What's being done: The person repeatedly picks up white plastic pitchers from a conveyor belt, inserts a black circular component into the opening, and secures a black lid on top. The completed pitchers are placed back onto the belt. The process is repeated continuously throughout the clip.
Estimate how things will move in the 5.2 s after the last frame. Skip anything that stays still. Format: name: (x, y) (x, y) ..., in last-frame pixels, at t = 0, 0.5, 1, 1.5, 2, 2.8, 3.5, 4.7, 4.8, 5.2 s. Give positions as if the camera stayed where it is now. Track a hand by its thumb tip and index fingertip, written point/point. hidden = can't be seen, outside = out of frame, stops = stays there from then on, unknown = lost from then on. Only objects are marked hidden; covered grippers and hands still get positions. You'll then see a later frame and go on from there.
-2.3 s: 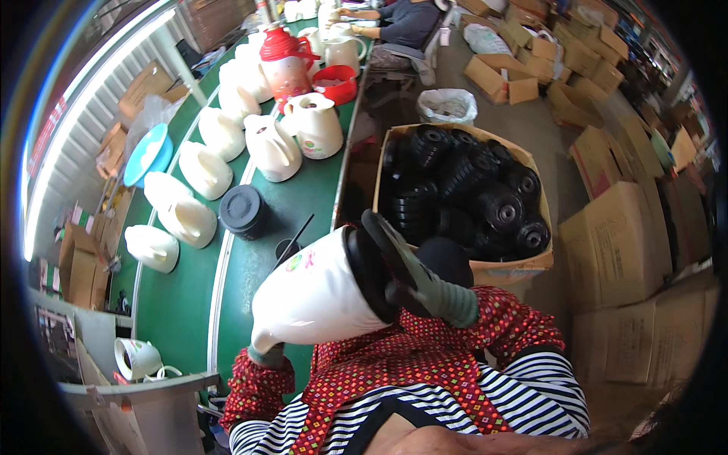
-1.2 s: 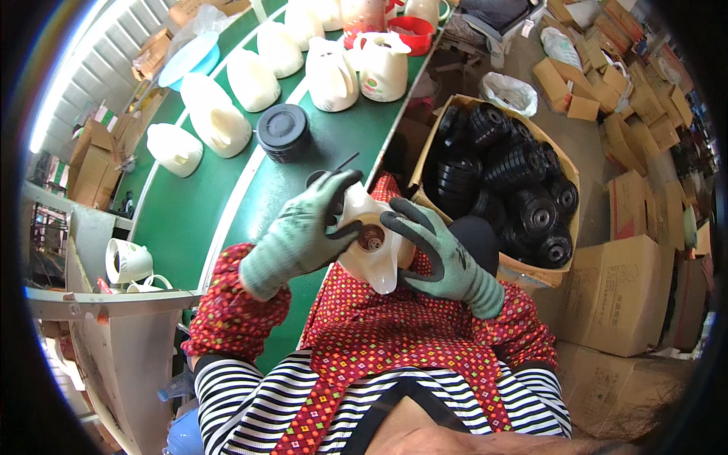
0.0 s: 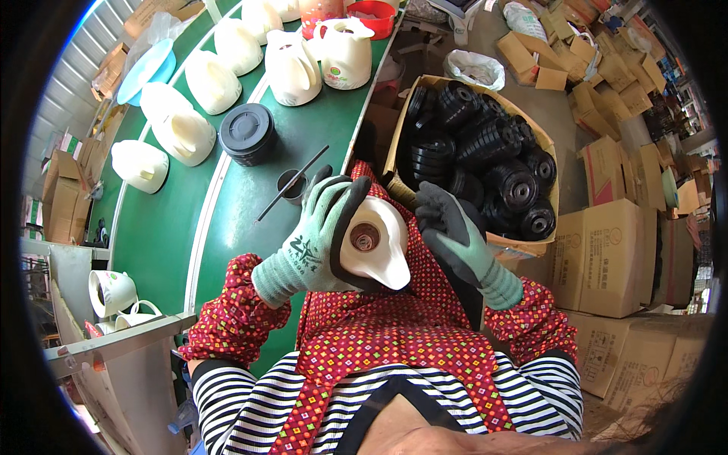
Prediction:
white plastic pitcher: (371, 241) (391, 257) (384, 226) (407, 264) (413, 214) (434, 209) (398, 220) (264, 198) (215, 196) (166, 187)
black round lid: hidden hidden hidden (403, 218) (413, 187) (436, 200) (386, 202) hidden hidden hidden
metal socket wrench with rod handle: (292, 184) (292, 184) (292, 184) (291, 187) (340, 162) (373, 177) (401, 190) (294, 192) (287, 192) (287, 192)
left hand: (370, 282)/(367, 178) (398, 279)/(387, 193) (401, 272)/(318, 201) (282, 219)/(268, 174) (323, 185)/(325, 161) (456, 194)/(475, 164) (397, 169)/(406, 160) (245, 257)/(249, 241) (211, 237)/(215, 231) (169, 192)/(170, 203)
right hand: (422, 238)/(424, 187) (384, 241)/(394, 210) (441, 208)/(422, 197) (397, 235)/(417, 218) (412, 165)/(404, 133) (379, 177)/(375, 187) (402, 201)/(416, 173) (355, 163)/(336, 171) (344, 180)/(333, 180) (352, 200)/(340, 201)

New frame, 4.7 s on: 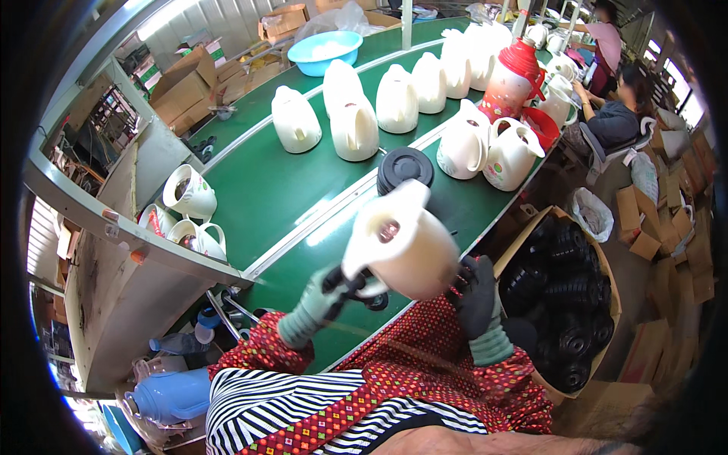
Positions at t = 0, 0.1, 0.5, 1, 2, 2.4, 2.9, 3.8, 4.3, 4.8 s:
white plastic pitcher: (400, 245) (356, 212) (297, 163) (312, 156) stops
white plastic pitcher: (190, 191) (190, 191) (190, 191) (190, 190) (364, 268) (435, 296) (363, 280) (371, 271) (421, 299) (454, 319)
black round lid: (406, 169) (406, 169) (406, 169) (406, 169) (406, 169) (406, 169) (403, 170) (423, 256) (474, 298) (500, 319)
left hand: (354, 281)/(360, 268) (326, 241)/(330, 237) (298, 170)/(290, 177) (205, 190)/(188, 192) (342, 315)/(348, 281) (376, 295)/(380, 265) (362, 287)/(376, 268) (374, 286)/(387, 268) (373, 269)/(376, 251) (394, 279)/(392, 258)
right hand: (481, 259)/(460, 255) (465, 267)/(452, 260) (459, 286)/(446, 280) (489, 303)/(474, 303) (384, 258)/(382, 244) (492, 299)/(477, 278) (396, 208)/(410, 179) (409, 290)/(427, 228) (481, 275)/(458, 264) (512, 306)/(502, 270)

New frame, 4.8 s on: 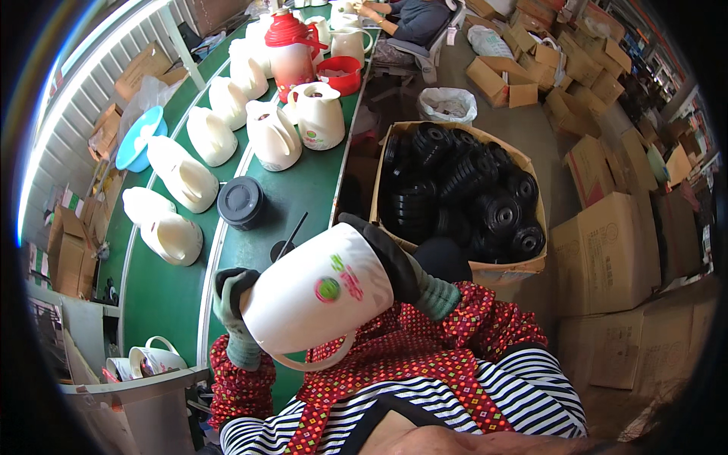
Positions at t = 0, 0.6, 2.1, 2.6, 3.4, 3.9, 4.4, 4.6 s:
white plastic pitcher: (318, 291) (324, 286) (338, 304) (353, 294) (372, 306) (391, 296) (384, 291) (380, 272)
metal socket wrench with rod handle: (284, 248) (284, 248) (284, 248) (284, 248) (284, 248) (284, 248) (307, 242) (340, 216)
left hand: (268, 291)/(251, 277) (285, 279)/(289, 258) (317, 285)/(305, 250) (354, 335)/(356, 294) (371, 341)/(381, 287) (300, 290)/(277, 246) (296, 260)/(295, 242) (328, 250)/(329, 227)
right hand: (370, 243)/(347, 218) (380, 264)/(364, 218) (368, 332)/(343, 271) (373, 338)/(361, 294) (368, 230)/(358, 236) (416, 222)/(400, 239) (400, 267)/(396, 257) (378, 235)/(360, 202)

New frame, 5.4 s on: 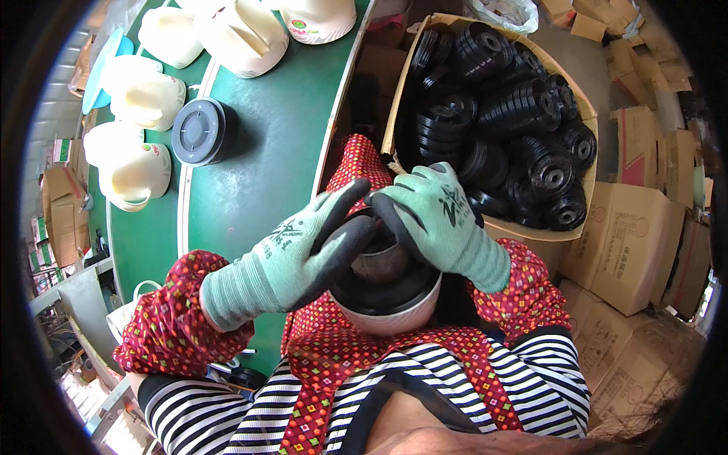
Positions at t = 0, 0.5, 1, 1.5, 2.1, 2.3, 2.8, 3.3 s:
white plastic pitcher: (387, 312) (356, 288) (369, 313) (358, 227) (107, 239) (106, 215) (92, 231) (92, 231)
white plastic pitcher: (136, 313) (136, 313) (136, 313) (136, 313) (136, 313) (136, 313) (136, 313) (133, 290)
black round lid: (384, 289) (351, 261) (377, 250) hidden hidden hidden hidden hidden
metal socket wrench with rod handle: (379, 247) (381, 218) (303, 186) (264, 210) stops
left hand: (357, 234)/(366, 185) (393, 171)/(407, 156) (283, 188)/(277, 195) (308, 305)/(273, 251) (126, 236)/(132, 237) (118, 206)/(120, 212) (146, 258)/(126, 289) (153, 294)/(147, 296)
right hand: (384, 214)/(386, 198) (363, 269)/(395, 213) (396, 307)/(396, 246) (440, 153)/(412, 155) (333, 223)/(329, 211) (333, 228)/(326, 216) (340, 225)/(332, 215) (298, 244)/(291, 216)

